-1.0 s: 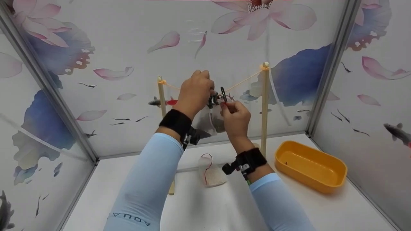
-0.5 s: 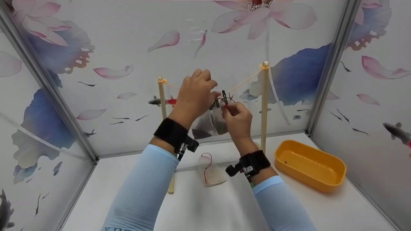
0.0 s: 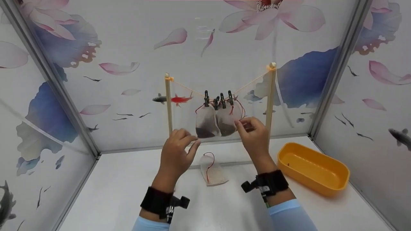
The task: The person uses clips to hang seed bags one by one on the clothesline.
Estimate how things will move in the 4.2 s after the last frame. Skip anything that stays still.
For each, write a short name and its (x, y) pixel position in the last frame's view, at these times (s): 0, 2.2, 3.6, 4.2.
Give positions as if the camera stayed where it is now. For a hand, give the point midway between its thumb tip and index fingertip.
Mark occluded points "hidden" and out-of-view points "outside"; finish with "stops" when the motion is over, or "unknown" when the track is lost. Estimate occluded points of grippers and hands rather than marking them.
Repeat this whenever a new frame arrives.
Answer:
dark green clip: (288, 164) hidden (208, 164) (197, 169)
left hand: (202, 142) (174, 183) (204, 167) (198, 171)
right hand: (240, 124) (284, 168) (214, 159) (210, 162)

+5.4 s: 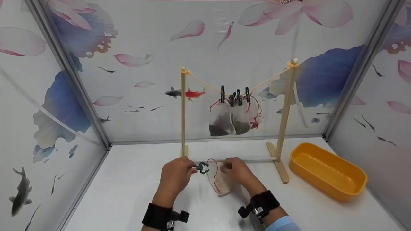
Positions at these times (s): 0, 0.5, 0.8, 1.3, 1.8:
pale seed bag with red string: (220, 180) (217, 144) (208, 122) (213, 106) (213, 106)
dark green clip: (201, 167) (194, 140) (196, 101) (207, 78) (212, 85)
left hand: (199, 169) (192, 142) (191, 101) (201, 72) (208, 78)
right hand: (224, 169) (220, 141) (216, 114) (218, 101) (218, 99)

